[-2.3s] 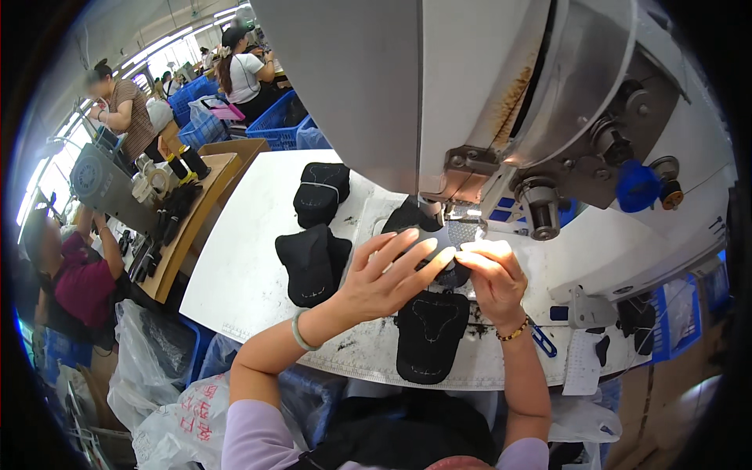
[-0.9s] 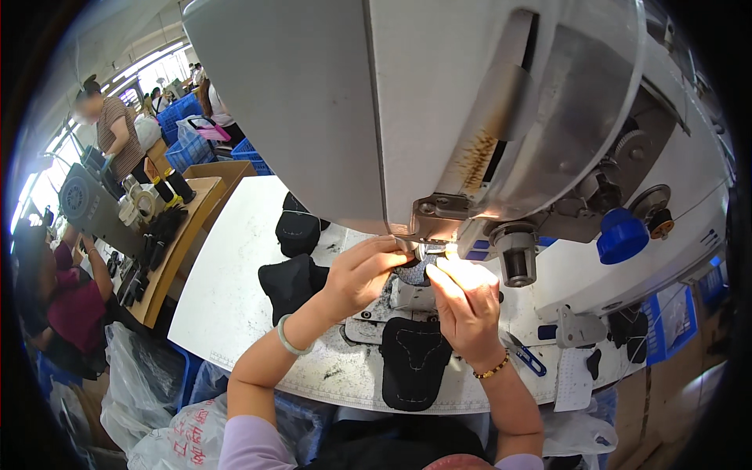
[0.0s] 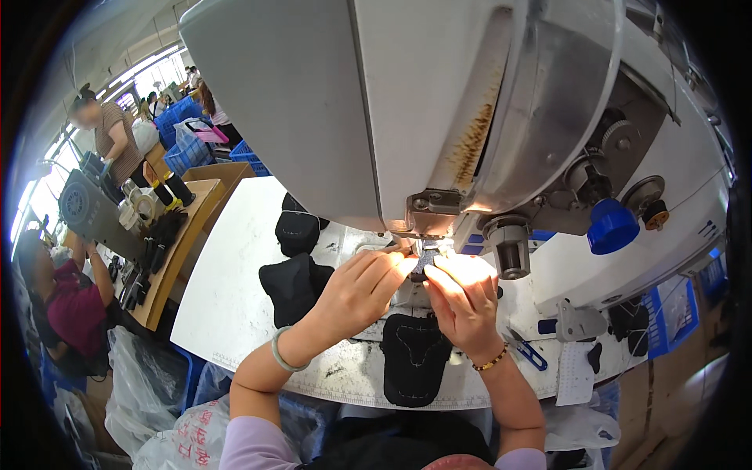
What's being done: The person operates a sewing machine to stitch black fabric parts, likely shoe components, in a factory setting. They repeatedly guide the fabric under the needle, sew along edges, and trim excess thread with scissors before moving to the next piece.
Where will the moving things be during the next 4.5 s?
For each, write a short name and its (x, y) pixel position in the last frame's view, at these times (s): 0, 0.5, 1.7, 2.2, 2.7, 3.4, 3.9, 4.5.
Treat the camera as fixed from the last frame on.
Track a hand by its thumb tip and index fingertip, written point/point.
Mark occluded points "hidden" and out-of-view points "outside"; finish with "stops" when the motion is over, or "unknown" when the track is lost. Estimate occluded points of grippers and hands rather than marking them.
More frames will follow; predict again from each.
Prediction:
black mesh shoe tongue with stitched patch: (423, 266) (395, 269) (420, 284) (410, 265) (411, 262) (391, 257) (385, 267) (395, 285)
left hand: (394, 280)/(412, 259) (385, 278)/(398, 250) (399, 285)/(414, 260) (390, 262)/(402, 248) (378, 267)/(402, 252) (380, 219)/(384, 219) (395, 238)/(408, 236) (392, 261)/(403, 256)
right hand: (430, 288)/(431, 275) (428, 281)/(433, 274) (436, 307)/(432, 293) (431, 288)/(423, 272) (430, 285)/(427, 269) (426, 282)/(426, 265) (425, 286)/(422, 265) (423, 298)/(413, 282)

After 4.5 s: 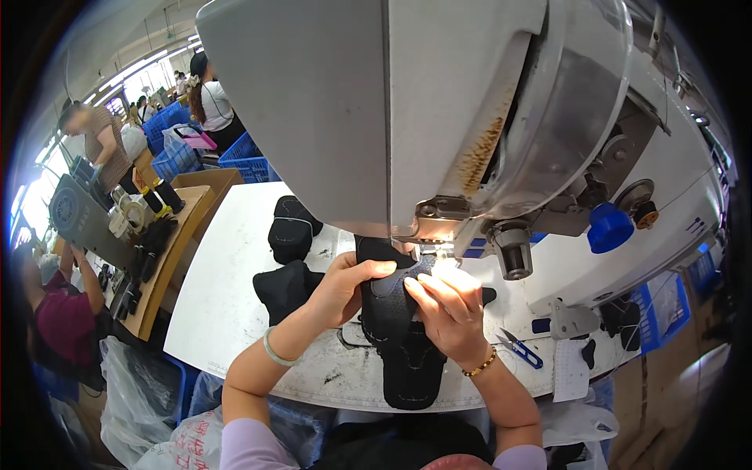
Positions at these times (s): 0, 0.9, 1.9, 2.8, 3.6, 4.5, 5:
black mesh shoe tongue with stitched patch: (391, 288) (416, 291) (411, 282) (314, 271) (290, 298) stops
black mesh shoe tongue: (414, 368) (414, 368) (414, 368) (414, 368) (417, 361) (419, 337) (412, 334)
small black T-shaped patch: hidden hidden hidden (469, 299) (473, 293) (418, 322) (414, 310)
left hand: (388, 264)/(398, 259) (412, 284)/(409, 268) (400, 265)/(404, 252) (298, 260)/(306, 260) (402, 350)/(400, 322) (403, 308)/(407, 297) (415, 318)/(419, 306)
right hand: (419, 301)/(410, 284) (447, 295)/(444, 278) (443, 292)/(445, 290) (483, 268)/(490, 259) (479, 299)/(483, 284) (433, 332)/(444, 316) (427, 314)/(447, 298)

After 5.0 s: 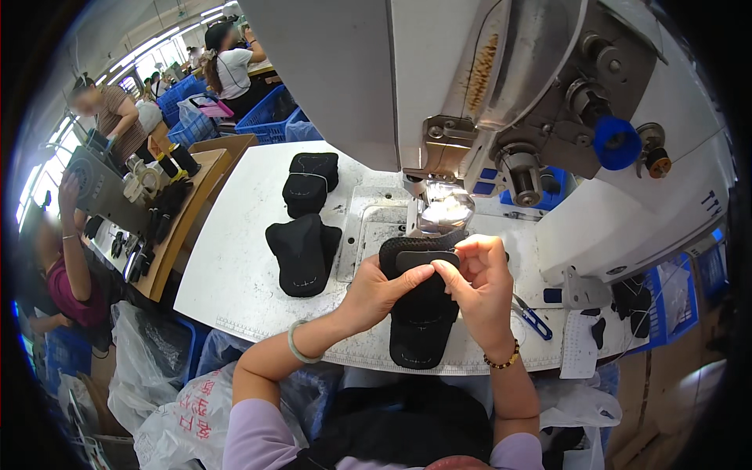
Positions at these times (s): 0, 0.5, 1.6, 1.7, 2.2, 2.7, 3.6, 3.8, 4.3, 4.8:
black mesh shoe tongue: (421, 280) (422, 274) (421, 232) (421, 231) (417, 231) (421, 224) (416, 219) (422, 222) (418, 225) (414, 221)
small black T-shaped patch: (425, 263) (423, 260) (411, 210) (412, 210) (408, 211) (406, 208) (390, 206) (391, 206) (391, 222) (400, 224)
left hand: (426, 270)/(431, 259) (421, 254)/(426, 248) (406, 200)/(411, 186) (407, 199)/(416, 192) (405, 204)/(411, 195) (410, 192)/(416, 184) (405, 201)/(414, 199) (406, 210)/(413, 211) (390, 193)/(400, 190) (404, 206)/(410, 192)
right hand: (438, 266)/(460, 251) (471, 275)/(469, 264) (431, 256)/(432, 224) (431, 256)/(434, 225) (447, 259)/(432, 225) (441, 250)/(429, 238) (465, 252)/(449, 231) (474, 246)/(459, 226) (484, 229)/(471, 213) (465, 239)/(456, 228)

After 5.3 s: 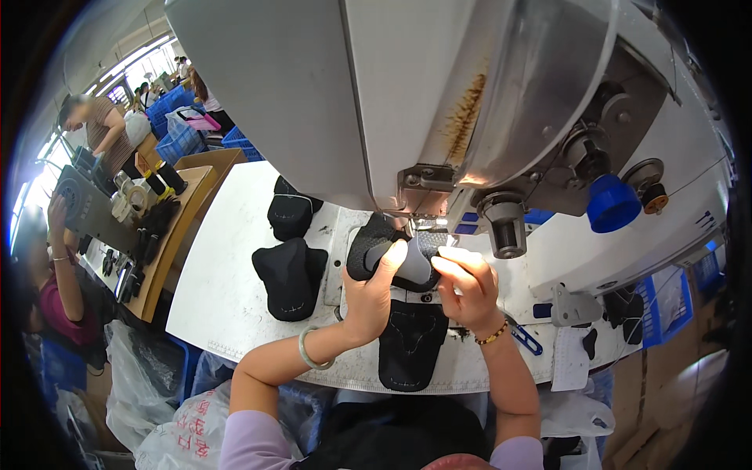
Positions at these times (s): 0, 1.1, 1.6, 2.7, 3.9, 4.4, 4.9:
black mesh shoe tongue: (399, 253) (412, 253) (415, 257) (413, 244) (396, 267) (411, 266) (412, 262)
small black T-shaped patch: (402, 260) (419, 264) (417, 258) (403, 239) (389, 264) (414, 268) (411, 251)
left hand: (397, 248)/(401, 239) (391, 281)/(413, 257) (391, 269)/(410, 252) (385, 242)/(396, 233) (371, 271)/(402, 246) (391, 280)/(410, 253) (387, 261)/(401, 241)
right hand: (443, 273)/(437, 265) (444, 272)/(440, 268) (443, 276)/(430, 266) (426, 263)/(426, 248) (430, 262)/(432, 247) (426, 298)/(427, 291) (433, 283)/(425, 272)

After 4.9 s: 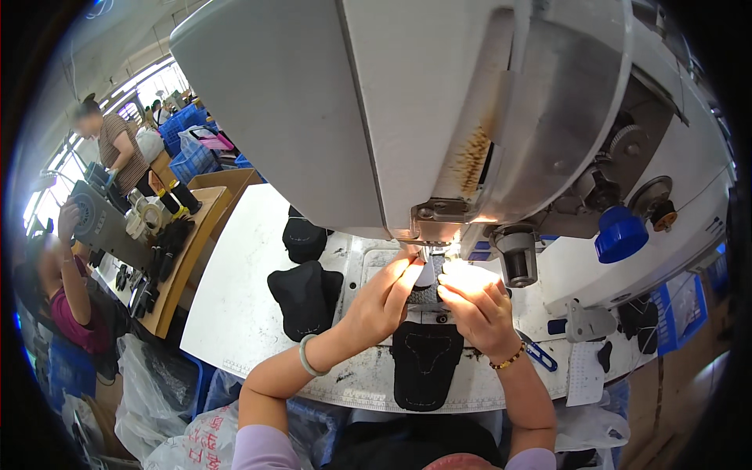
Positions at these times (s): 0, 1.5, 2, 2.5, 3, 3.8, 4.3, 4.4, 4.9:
black mesh shoe tongue: (427, 284) (408, 263) (396, 284) (406, 292) (432, 294) (429, 287) (417, 281) (420, 281) (427, 267)
small black T-shaped patch: (425, 274) (416, 262) (405, 263) (397, 260) (410, 281) (404, 266) (408, 256) (410, 256) (416, 246)
left hand: (401, 284)/(416, 264) (383, 239)/(385, 222) (399, 253)/(414, 242) (400, 269)/(407, 256) (428, 290)/(422, 269) (417, 267)/(416, 258) (402, 249)/(415, 251) (406, 251)/(417, 250) (406, 242)/(413, 239)
right hand: (448, 304)/(440, 294) (439, 284)/(439, 266) (428, 300)/(420, 285) (442, 311)/(431, 300) (460, 298)/(464, 281) (482, 289)/(460, 276) (458, 298)/(443, 282) (460, 298)/(449, 283) (495, 274)/(494, 264)

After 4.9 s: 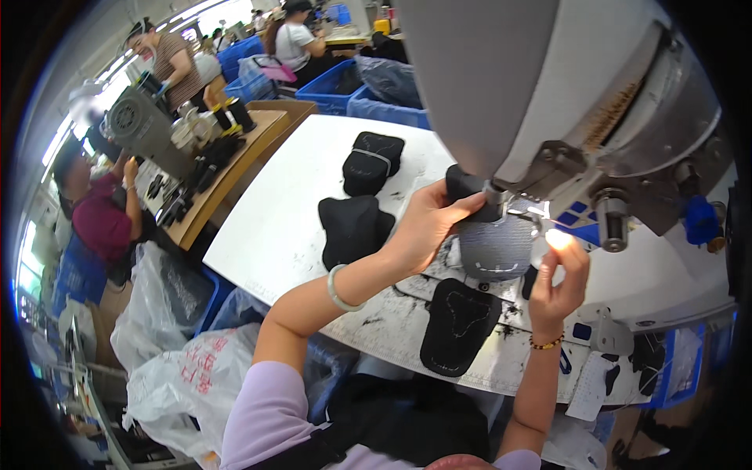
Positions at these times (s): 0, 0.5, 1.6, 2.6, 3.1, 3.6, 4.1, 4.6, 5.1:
black mesh shoe tongue: (488, 228) (343, 233) stops
black mesh shoe tongue: (459, 325) (459, 325) (478, 296) (480, 289) (479, 294) (463, 277) (484, 240) stops
small black T-shaped patch: (481, 204) (350, 223) stops
small black T-shaped patch: (530, 282) (530, 282) (515, 309) (486, 279) (483, 280) (451, 252) (476, 210) stops
left hand: (475, 196)/(481, 196) (330, 220)/(319, 218) (456, 266)/(461, 260) (481, 278)/(487, 276) (478, 273)/(485, 272) (447, 245)/(456, 242) (478, 196)/(485, 197) (474, 203)/(480, 202) (477, 208)/(483, 202)
right hand: (550, 253)/(553, 243) (569, 227)/(570, 214) (522, 306)/(520, 291) (495, 281)/(517, 278) (502, 281)/(529, 268) (481, 292)/(460, 281) (487, 264)/(493, 232) (484, 262)/(493, 234) (490, 272)/(489, 237)

